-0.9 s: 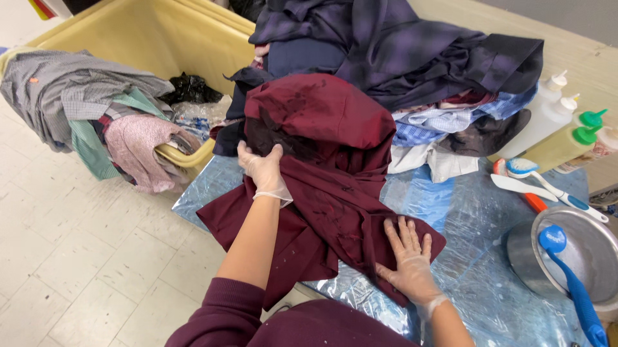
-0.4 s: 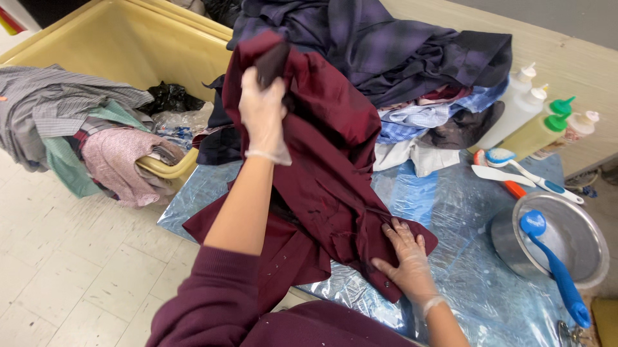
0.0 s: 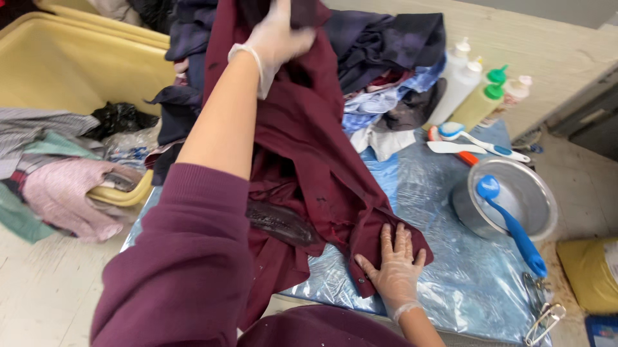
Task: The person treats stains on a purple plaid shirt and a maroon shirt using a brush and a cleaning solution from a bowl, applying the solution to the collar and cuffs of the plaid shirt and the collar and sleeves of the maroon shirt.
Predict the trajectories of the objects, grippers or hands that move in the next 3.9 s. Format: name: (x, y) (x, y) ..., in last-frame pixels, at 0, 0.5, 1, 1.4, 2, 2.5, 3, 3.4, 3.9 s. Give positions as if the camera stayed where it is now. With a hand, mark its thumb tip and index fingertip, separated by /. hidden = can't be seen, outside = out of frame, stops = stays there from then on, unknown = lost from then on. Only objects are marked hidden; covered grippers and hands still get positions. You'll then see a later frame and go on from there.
maroon shirt: (295, 159) (279, 158) (278, 177) (282, 176) (270, 171) (265, 166) (264, 162) (277, 162) (280, 159)
blue long-handled scrub brush: (512, 226) (512, 226) (512, 226) (527, 218) (416, 283) (461, 267) (476, 259) (538, 252) (484, 263)
left hand: (305, 47)/(286, 3) (379, 285)/(387, 264) (350, 279)/(353, 277) (350, 280)/(357, 277) (342, 276)/(353, 276) (339, 278)/(350, 275) (336, 266)/(346, 268) (439, 220)/(457, 228) (393, 251)/(391, 223)
right hand: (356, 258)/(386, 225) (400, 251)/(386, 234) (429, 222)/(421, 204) (512, 226)/(519, 208) (424, 279)/(401, 254) (447, 265)/(426, 244) (458, 248)/(446, 231) (529, 251)/(521, 229) (480, 259)/(464, 237)

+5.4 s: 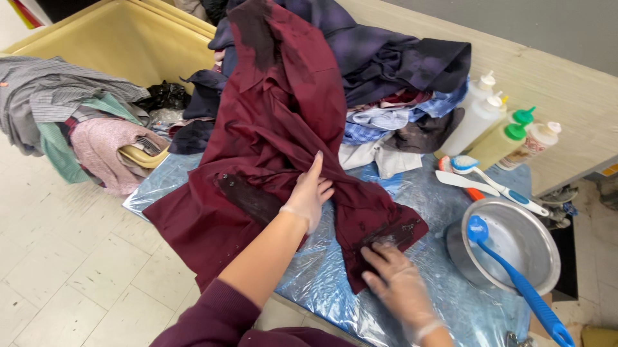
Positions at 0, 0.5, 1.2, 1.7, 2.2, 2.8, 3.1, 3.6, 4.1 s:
maroon shirt: (280, 154) (261, 145) (223, 148) (231, 171) (233, 166) (253, 169) (242, 166) (242, 163) (245, 171)
left hand: (319, 154)/(318, 166) (233, 134)/(241, 124) (81, 124)/(109, 123) (124, 156)/(118, 147) (183, 154)/(155, 145) (246, 212)/(236, 210) (160, 138)/(154, 137) (168, 158)/(163, 159) (184, 179)/(179, 175)
right hand: (368, 274)/(364, 250) (366, 255)/(388, 235) (241, 224)/(256, 198) (359, 221)/(357, 200) (338, 204)/(364, 184) (303, 243)/(302, 241) (280, 256)/(279, 242) (281, 252)/(279, 249) (380, 225)/(370, 210)

